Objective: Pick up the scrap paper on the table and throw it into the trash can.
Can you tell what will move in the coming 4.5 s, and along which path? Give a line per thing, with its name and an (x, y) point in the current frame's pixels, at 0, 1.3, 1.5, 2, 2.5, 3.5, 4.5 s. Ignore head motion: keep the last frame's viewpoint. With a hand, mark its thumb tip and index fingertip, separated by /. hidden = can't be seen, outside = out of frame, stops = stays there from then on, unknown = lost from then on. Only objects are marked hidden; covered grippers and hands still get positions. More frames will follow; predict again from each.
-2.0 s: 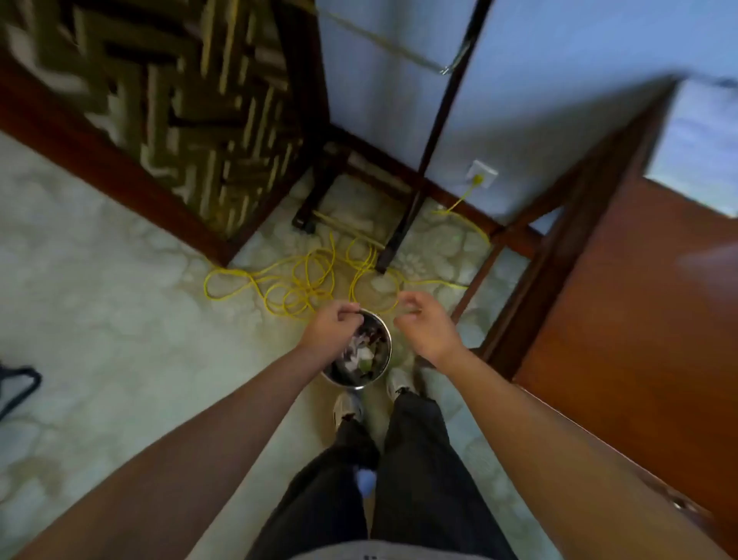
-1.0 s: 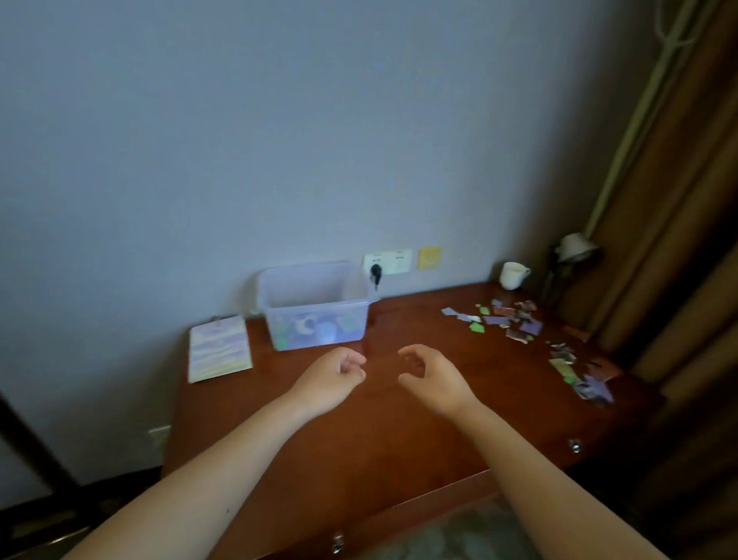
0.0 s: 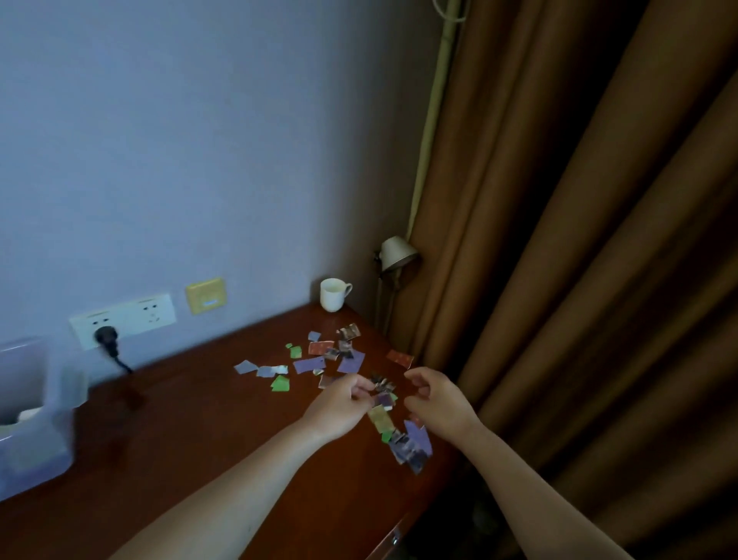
bunch of mixed paper scraps: (394, 439) (386, 409) (387, 407) (391, 393) (404, 411) (382, 400) (401, 435)
bunch of red and purple paper scraps: (417, 436) (413, 427) (407, 419) (426, 407) (420, 409) (420, 406) (397, 443)
left hand: (374, 396)/(376, 387) (387, 415)/(366, 416) (381, 412)/(371, 412) (386, 395)/(389, 398) (415, 407)/(400, 406) (380, 404)/(380, 404) (410, 441)/(388, 436)
right hand: (402, 400)/(404, 370) (416, 410)/(413, 404) (409, 409)/(411, 398) (414, 387)/(408, 378) (420, 400)/(417, 392) (411, 393)/(411, 395) (408, 431)/(403, 429)

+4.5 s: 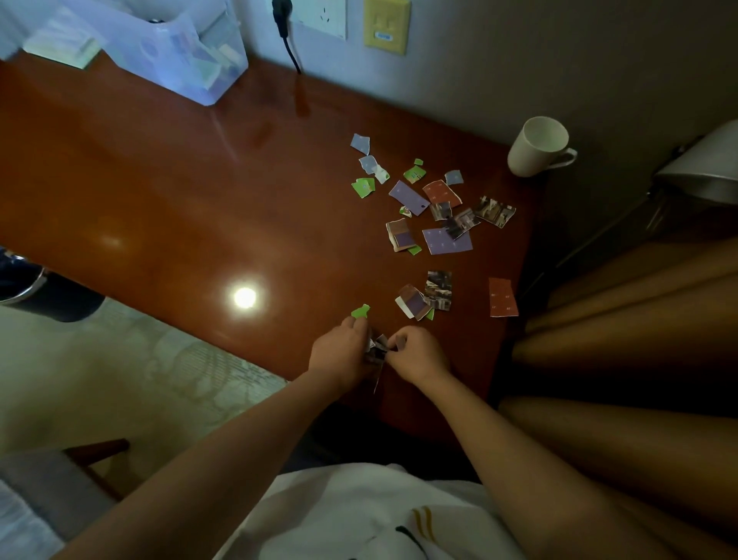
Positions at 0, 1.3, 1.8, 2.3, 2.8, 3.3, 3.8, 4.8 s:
bunch of mixed paper scraps: (367, 344) (365, 306) (366, 308) (373, 283) (379, 284) (423, 316) (393, 302) outside
bunch of red and purple paper scraps: (390, 350) (429, 297) (439, 285) (424, 300) (433, 303) (469, 334) (444, 328) outside
left hand: (375, 360)/(366, 330) (368, 312)/(364, 291) (373, 314)/(371, 306) (378, 288)/(385, 294) (387, 290)/(390, 297) (418, 315)/(424, 304) (402, 305)/(398, 315) outside
right hand: (390, 353)/(387, 346) (420, 298)/(446, 288) (426, 284)/(428, 284) (406, 309)/(434, 290) (422, 302)/(425, 298) (455, 321)/(451, 307) (428, 327)/(420, 317) outside

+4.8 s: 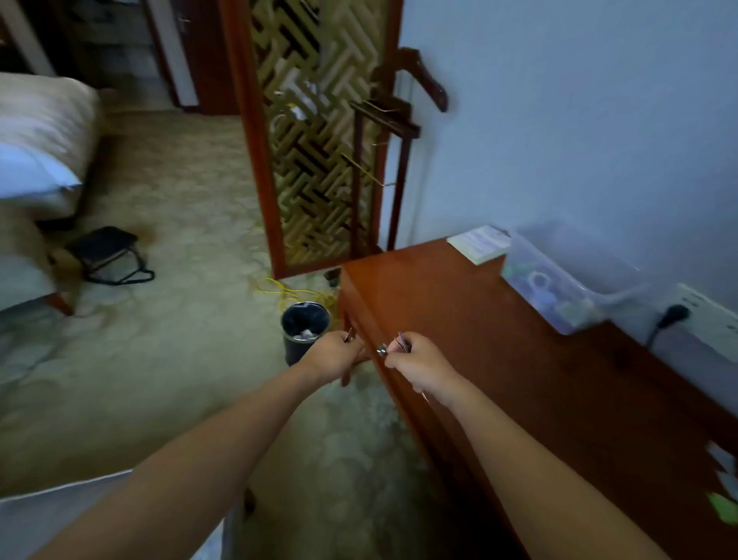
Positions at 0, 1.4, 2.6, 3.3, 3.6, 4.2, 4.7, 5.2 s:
bunch of mixed paper scraps: (349, 336) (294, 298) hidden hidden hidden hidden hidden hidden
bunch of red and purple paper scraps: (404, 349) (312, 296) hidden hidden hidden hidden hidden hidden
left hand: (360, 340)/(353, 355) (295, 294)/(295, 297) (305, 241)/(310, 243) (389, 241)/(394, 245) (440, 305)/(444, 308) (586, 506)/(600, 521) outside outside
right hand: (391, 358)/(392, 356) (305, 302)/(311, 297) (315, 246)/(318, 238) (391, 256)/(409, 255) (447, 335)/(471, 337) outside outside outside

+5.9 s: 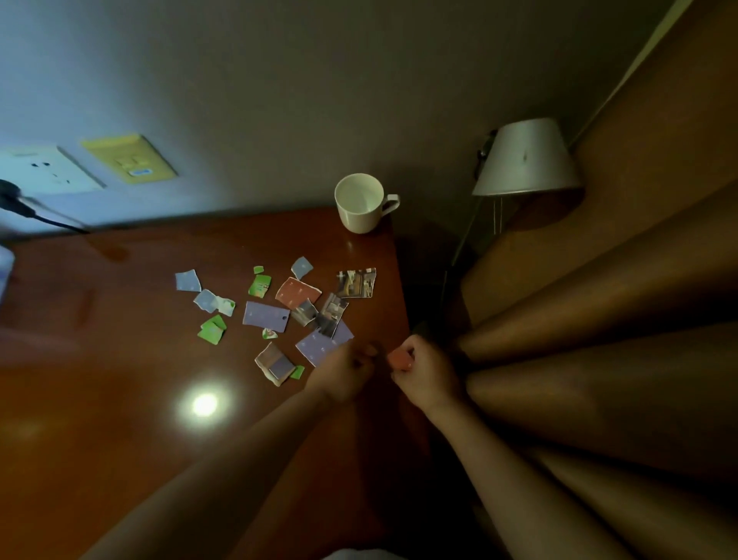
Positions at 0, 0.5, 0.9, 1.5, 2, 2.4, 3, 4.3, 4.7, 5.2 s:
bunch of printed paper scraps: (356, 283) (353, 284) (350, 279) (360, 289) (323, 338) (324, 346) (296, 358) (311, 310) (301, 313) (267, 353)
bunch of purple and brown paper scraps: (266, 316) (266, 316) (266, 316) (320, 292) (290, 346) (280, 345) (273, 363) (284, 330) (283, 328) (259, 341)
left hand: (366, 361)/(374, 350) (336, 309)/(322, 293) (339, 303)/(325, 283) (323, 291)/(319, 293) (294, 356)/(292, 336) (282, 374)/(279, 340) (274, 369)/(264, 367) (274, 337)/(266, 305) (273, 328)/(274, 313) (252, 345)/(253, 336)
right hand: (394, 370)/(395, 357) (358, 291)/(358, 282) (348, 288)/(346, 267) (349, 287)/(354, 285) (326, 350)/(309, 323) (321, 354)/(322, 348) (291, 370)/(287, 353) (298, 313)/(307, 308) (293, 320)/(299, 321) (267, 358)/(267, 358)

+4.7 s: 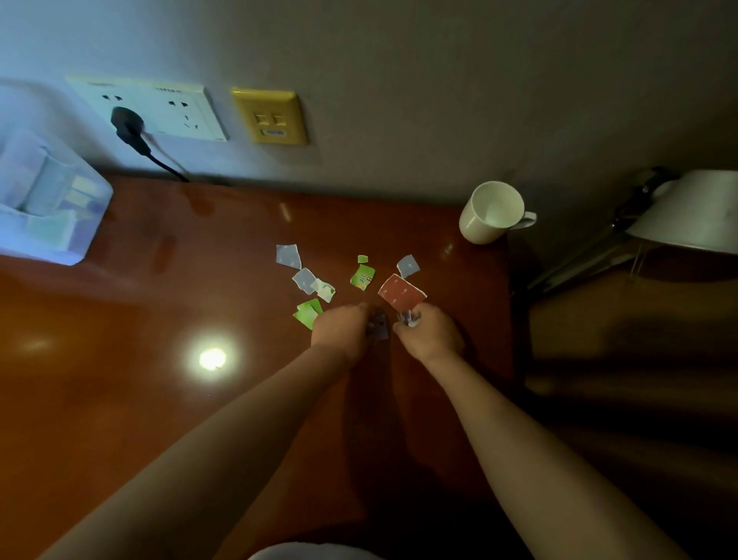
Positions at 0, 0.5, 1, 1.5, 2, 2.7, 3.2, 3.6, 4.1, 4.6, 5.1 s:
bunch of printed paper scraps: (409, 319) (414, 345) (314, 386) outside outside outside outside outside outside outside hidden
bunch of purple and brown paper scraps: (376, 326) (363, 331) (236, 387) outside outside outside outside outside outside outside hidden
left hand: (372, 326)/(372, 309) (360, 343)/(358, 332) (220, 449)/(221, 442) outside outside outside outside outside outside outside outside
right hand: (396, 323)/(402, 325) (391, 366)/(402, 370) (279, 446)/(278, 451) outside outside outside outside outside outside outside outside

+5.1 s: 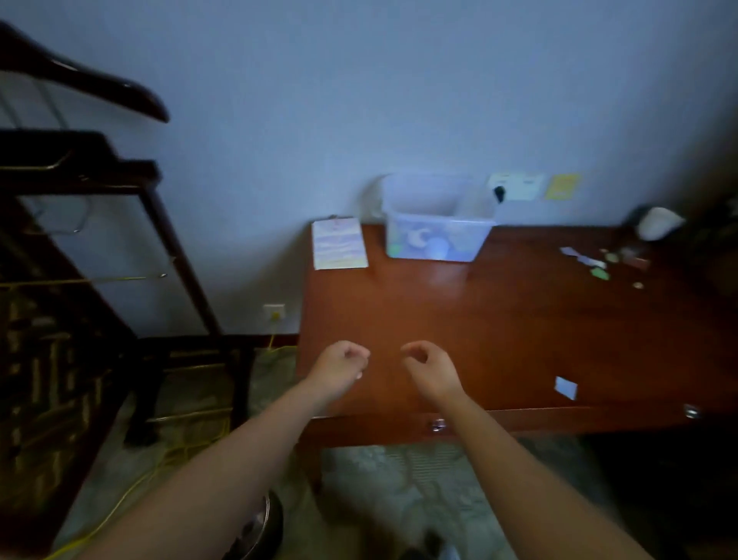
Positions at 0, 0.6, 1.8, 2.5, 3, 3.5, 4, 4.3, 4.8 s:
pale blue paper scrap: (565, 388) (565, 388) (579, 373) (627, 292) hidden hidden hidden (599, 266) hidden
green paper scrap: (600, 274) (600, 274) (600, 274) (600, 274) (600, 274) (595, 272) (599, 265) (595, 255) hidden
left hand: (363, 355)/(369, 355) (568, 371)/(569, 363) (583, 371)/(580, 363) (632, 282)/(631, 289) (620, 278)/(627, 278) (605, 269)/(588, 266) (599, 265)/(604, 265) (600, 258)/(608, 253) (582, 240)/(582, 245)
right hand: (406, 358)/(401, 347) (602, 368)/(593, 356) (602, 349)/(594, 343) (661, 290)/(653, 285) (657, 282)/(650, 275) (636, 283)/(633, 280) (633, 268)/(637, 261) (615, 257)/(614, 258) (597, 261)/(596, 258)

